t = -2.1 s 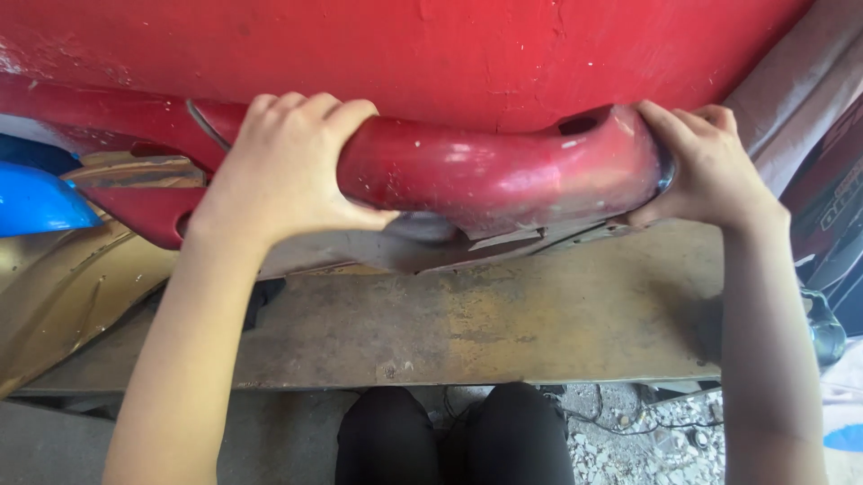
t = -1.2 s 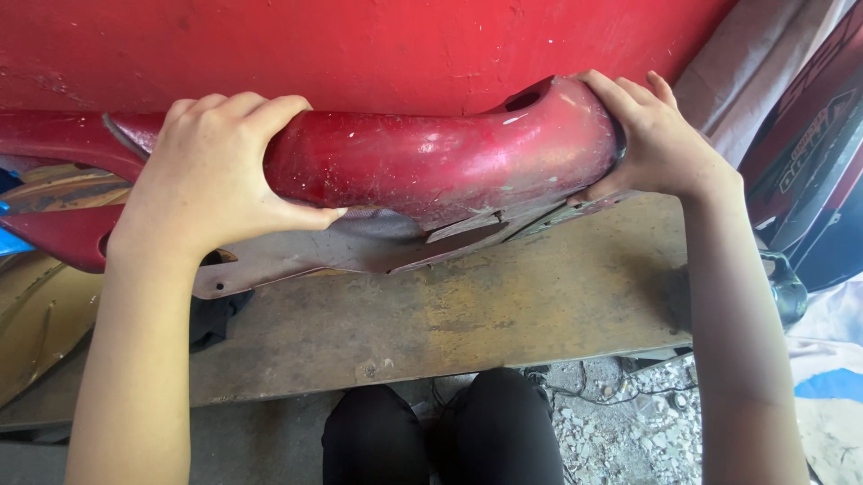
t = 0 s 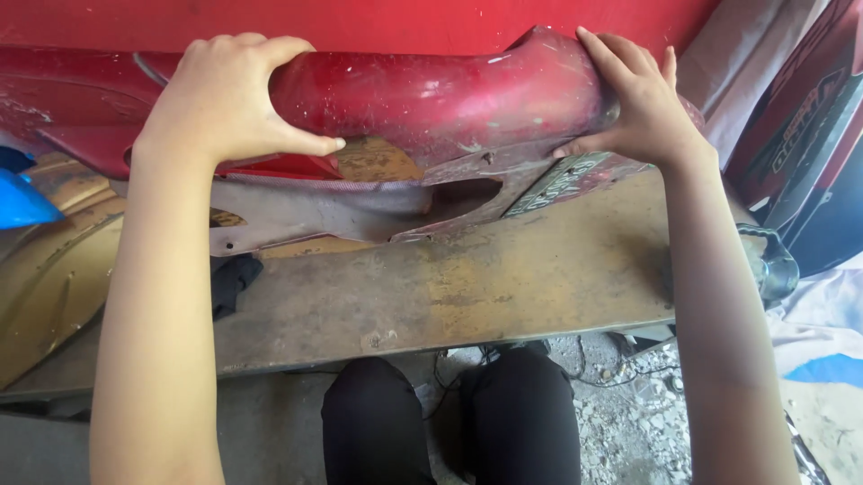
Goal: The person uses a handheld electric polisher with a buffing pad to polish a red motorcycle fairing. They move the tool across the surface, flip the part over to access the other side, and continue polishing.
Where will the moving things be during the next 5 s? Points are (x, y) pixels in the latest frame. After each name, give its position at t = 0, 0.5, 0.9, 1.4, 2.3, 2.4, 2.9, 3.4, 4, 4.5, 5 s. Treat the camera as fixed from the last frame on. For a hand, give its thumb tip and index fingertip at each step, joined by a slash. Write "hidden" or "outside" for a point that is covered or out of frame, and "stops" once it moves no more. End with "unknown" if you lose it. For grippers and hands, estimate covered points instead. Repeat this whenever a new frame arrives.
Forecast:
long dark red motorcycle fairing: (405, 128) (413, 91) (412, 66) (413, 61) (400, 180) (389, 187) (384, 176) (393, 170) (382, 196) (376, 197) (371, 211)
left hand: (335, 149)/(301, 48) (338, 111)/(313, 19) (357, 74)/outside (360, 73)/outside (334, 229)/(304, 117) (328, 240)/(301, 130) (318, 219)/(287, 120) (329, 212)/(297, 110) (330, 252)/(307, 160) (347, 247)/(321, 154) (349, 259)/(322, 165)
right hand: (563, 163)/(583, 32) (554, 142)/(569, 6) (558, 118)/outside (556, 121)/outside (562, 219)/(617, 101) (561, 222)/(617, 110) (550, 214)/(606, 102) (546, 201)/(610, 94) (554, 214)/(607, 132) (502, 236)/(571, 122) (457, 266)/(467, 168)

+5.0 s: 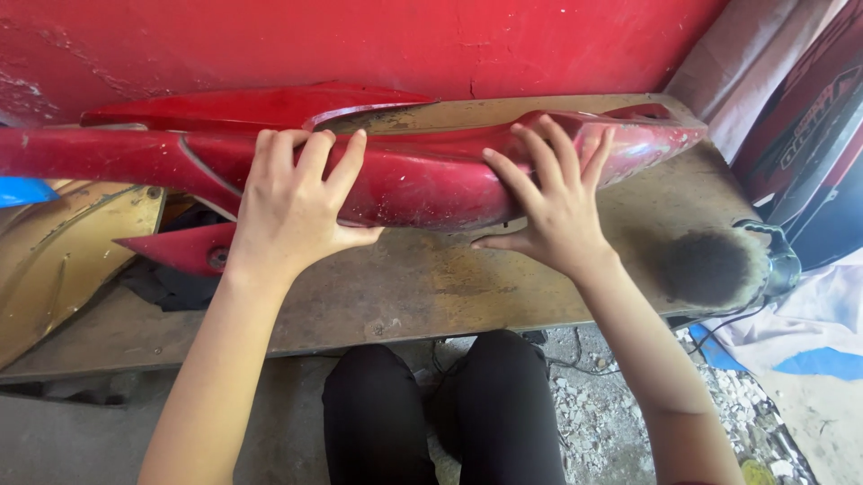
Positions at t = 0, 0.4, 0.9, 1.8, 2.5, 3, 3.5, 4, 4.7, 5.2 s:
long dark red motorcycle fairing: (398, 186) (400, 188) (399, 199) (387, 183) (390, 184) (401, 198) (402, 232) (408, 225) (395, 173) (394, 181)
left hand: (374, 231)/(357, 139) (368, 237)/(344, 140) (362, 243)/(355, 160) (352, 232)/(334, 140) (367, 232)/(347, 142) (371, 248)/(358, 157) (345, 286)/(353, 222) (369, 280)/(372, 201) (356, 225)/(342, 114) (359, 229)/(344, 117)
right hand: (475, 242)/(491, 148) (485, 233)/(481, 161) (486, 248)/(482, 181) (622, 239)/(675, 183) (453, 251)/(470, 162) (477, 246)/(468, 186) (461, 304)/(440, 248) (498, 290)/(462, 219) (486, 218)/(468, 130) (501, 230)/(477, 142)

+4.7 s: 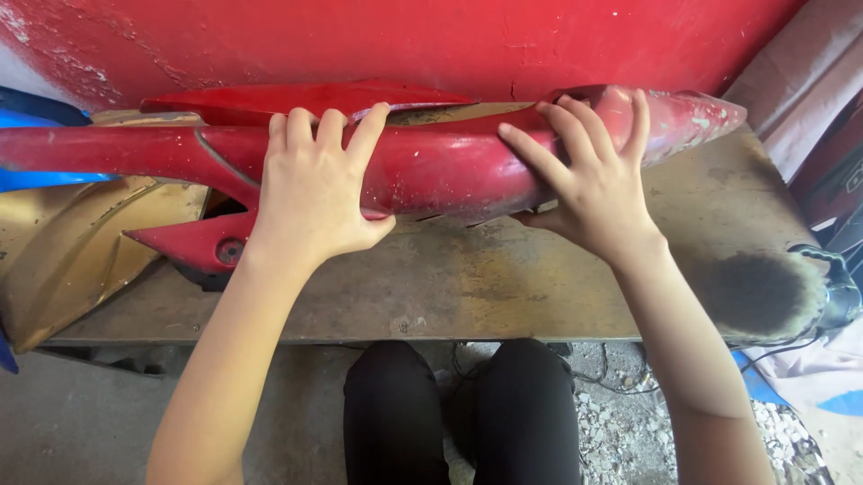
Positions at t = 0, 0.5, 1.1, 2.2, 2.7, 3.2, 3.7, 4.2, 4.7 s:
long dark red motorcycle fairing: (425, 168) (424, 176) (415, 182) (425, 197) (426, 204) (427, 200) (433, 201) (419, 202) (422, 206)
black electric polisher with wool pad: (782, 296) (782, 296) (777, 297) (844, 263) (754, 230) (695, 216) (698, 222) (660, 202) (642, 267)
left hand: (383, 218)/(376, 105) (386, 222)/(379, 109) (371, 225)/(374, 120) (394, 249)/(384, 138) (401, 251)/(395, 139) (401, 249)/(392, 138) (401, 252)/(390, 138) (396, 253)/(382, 140) (396, 258)/(385, 147)
right hand: (516, 219)/(504, 128) (530, 232)/(512, 141) outside/(860, 331) outside outside/(761, 353) (620, 303)/(657, 293) (604, 303)/(658, 216) (641, 301)/(652, 182) (581, 289)/(666, 203)

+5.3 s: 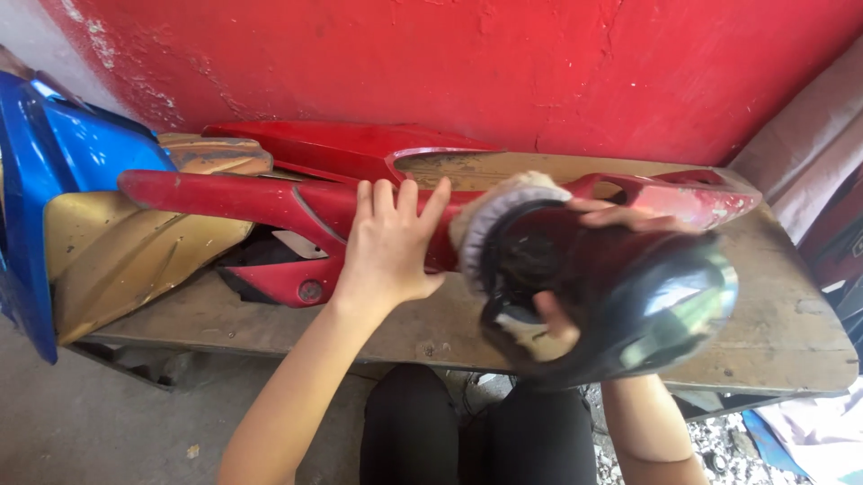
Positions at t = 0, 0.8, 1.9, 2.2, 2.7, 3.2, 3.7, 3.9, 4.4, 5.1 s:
long dark red motorcycle fairing: (456, 229) (466, 228) (459, 226) (458, 231) (457, 236) (457, 243) (450, 240) (454, 241) (457, 241) (438, 232)
black electric polisher with wool pad: (600, 286) (655, 259) (641, 311) (709, 278) (716, 303) (695, 323) (683, 315) (726, 317) (665, 311) (551, 323)
left hand: (437, 274)/(441, 176) (440, 271)/(445, 179) (429, 270)/(434, 184) (430, 271)/(434, 186) (420, 275)/(428, 194) (409, 276)/(421, 199) (406, 276)/(417, 200) (408, 275)/(420, 200) (413, 277)/(418, 200) (413, 282)/(421, 198)
right hand: (537, 291)/(643, 212) (596, 268)/(658, 204) (582, 314)/(688, 269) (657, 277)/(767, 236) (656, 306)/(758, 270) (638, 332)/(747, 288) (621, 318)/(734, 268) (664, 323)/(770, 285) (603, 313)/(712, 273) (494, 336)/(587, 278)

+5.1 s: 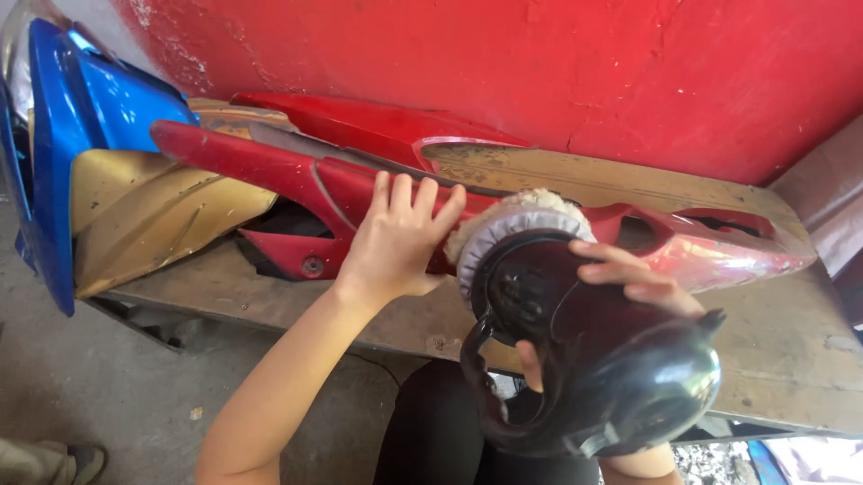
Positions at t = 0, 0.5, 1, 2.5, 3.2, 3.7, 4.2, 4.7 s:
long dark red motorcycle fairing: (465, 222) (452, 221) (455, 226) (469, 225) (475, 230) (470, 238) (475, 243) (477, 243)
black electric polisher with wool pad: (587, 330) (577, 322) (602, 326) (680, 349) (653, 388) (629, 385) (716, 378) (789, 377)
left hand: (433, 271)/(453, 185) (438, 264)/(444, 189) (428, 270)/(438, 190) (421, 265)/(433, 178) (430, 276)/(438, 178) (442, 275)/(448, 197) (432, 280)/(437, 206) (432, 279)/(437, 204)
right hand: (521, 336)/(634, 287) (512, 319)/(620, 273) (530, 333)/(642, 290) (624, 365)/(757, 329) (596, 406)/(721, 398) (579, 407)/(700, 397) (652, 391)/(793, 361) (741, 390)/(842, 369)

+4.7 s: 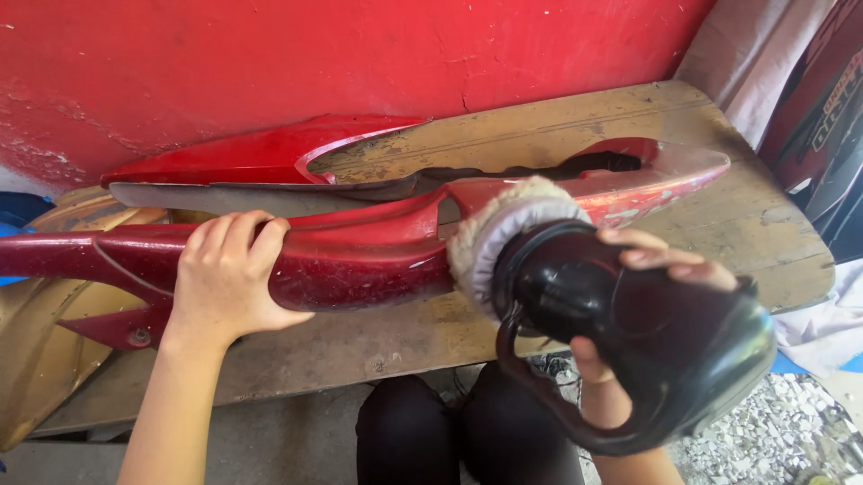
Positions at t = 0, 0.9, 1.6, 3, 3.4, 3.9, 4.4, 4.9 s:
black electric polisher with wool pad: (614, 307) (674, 266) (704, 287) (624, 343) (496, 374) (496, 385) (491, 391) (415, 408)
right hand: (566, 341)/(665, 278) (637, 296)/(729, 247) (683, 300)/(777, 256) (591, 370)/(694, 329) (465, 420)/(571, 387) (481, 409)/(584, 383) (476, 421)/(570, 410) (440, 463)/(446, 459)

